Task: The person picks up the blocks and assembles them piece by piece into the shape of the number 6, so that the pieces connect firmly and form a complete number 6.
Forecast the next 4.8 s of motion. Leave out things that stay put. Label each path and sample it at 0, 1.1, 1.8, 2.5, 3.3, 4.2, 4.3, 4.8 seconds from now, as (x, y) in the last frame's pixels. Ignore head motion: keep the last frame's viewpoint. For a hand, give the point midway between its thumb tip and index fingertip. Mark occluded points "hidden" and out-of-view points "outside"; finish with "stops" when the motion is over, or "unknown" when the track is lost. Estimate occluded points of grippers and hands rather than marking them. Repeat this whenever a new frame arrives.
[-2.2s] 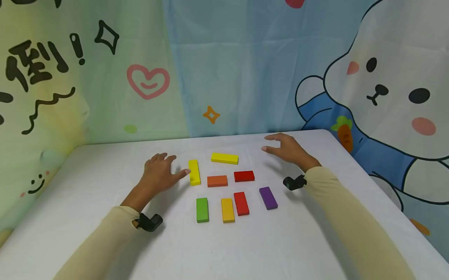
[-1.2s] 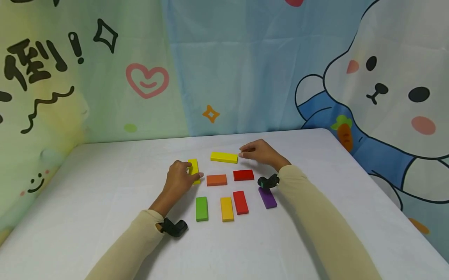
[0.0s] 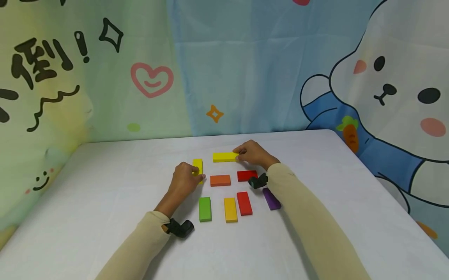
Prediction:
long yellow block: (226, 157) (221, 155) (215, 153) (213, 152) stops
right hand: (240, 154) (235, 149) (231, 147) (229, 146) (226, 145) (227, 145) stops

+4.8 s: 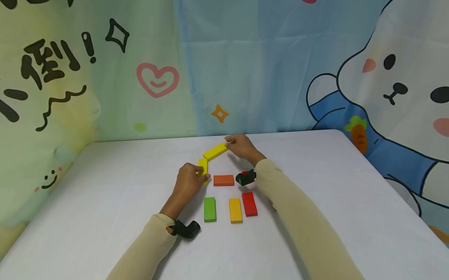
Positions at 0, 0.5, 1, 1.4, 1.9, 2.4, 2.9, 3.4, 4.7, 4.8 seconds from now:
right hand: (231, 142) (229, 159) (230, 175) (230, 179) (230, 179) (230, 180) (227, 181) (225, 184) (230, 176) (232, 174)

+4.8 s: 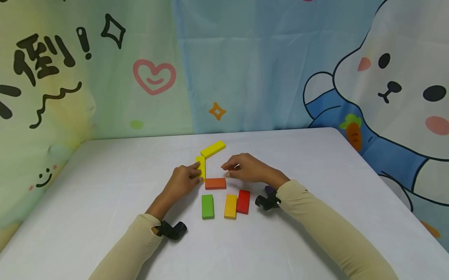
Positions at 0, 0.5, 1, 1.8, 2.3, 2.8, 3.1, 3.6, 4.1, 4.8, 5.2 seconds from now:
dark red block: hidden (248, 173) (250, 175) (250, 177) (244, 180) (240, 182) (239, 182) (237, 184) stops
right hand: (230, 171) (244, 169) (250, 172) (250, 175) (244, 178) (241, 180) (240, 181) (238, 183) (238, 184) (237, 184) (241, 178)

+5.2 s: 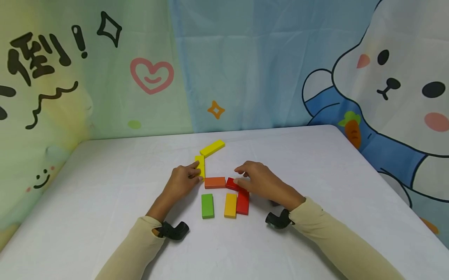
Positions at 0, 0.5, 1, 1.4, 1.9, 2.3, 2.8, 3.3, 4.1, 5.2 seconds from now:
red block: (243, 203) (243, 203) (243, 203) (243, 202) (245, 204) (249, 207) (257, 205) (258, 199) stops
right hand: (240, 177) (250, 188) (251, 200) (250, 201) (251, 202) (254, 205) (261, 202) (261, 197) stops

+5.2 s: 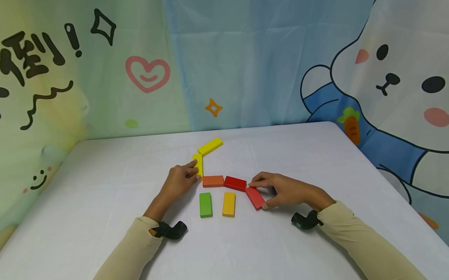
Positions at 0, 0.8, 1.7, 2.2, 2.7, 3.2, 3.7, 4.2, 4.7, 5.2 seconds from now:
purple block: (274, 190) (274, 190) (274, 190) (274, 190) (274, 190) (280, 185) (281, 183) (278, 185) (274, 191) (272, 202)
right hand: (258, 195) (258, 196) (263, 189) (278, 184) (281, 180) (281, 183) (283, 181) (280, 183) (277, 190) (274, 200)

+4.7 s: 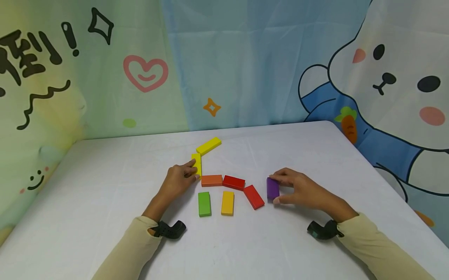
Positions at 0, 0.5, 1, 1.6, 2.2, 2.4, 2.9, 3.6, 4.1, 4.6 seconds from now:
purple block: (273, 190) (271, 200) (271, 210) (266, 220) (262, 224) stops
right hand: (275, 188) (273, 199) (271, 209) (267, 217) (262, 221) (262, 221) (262, 222) (263, 221) (263, 220) (262, 213)

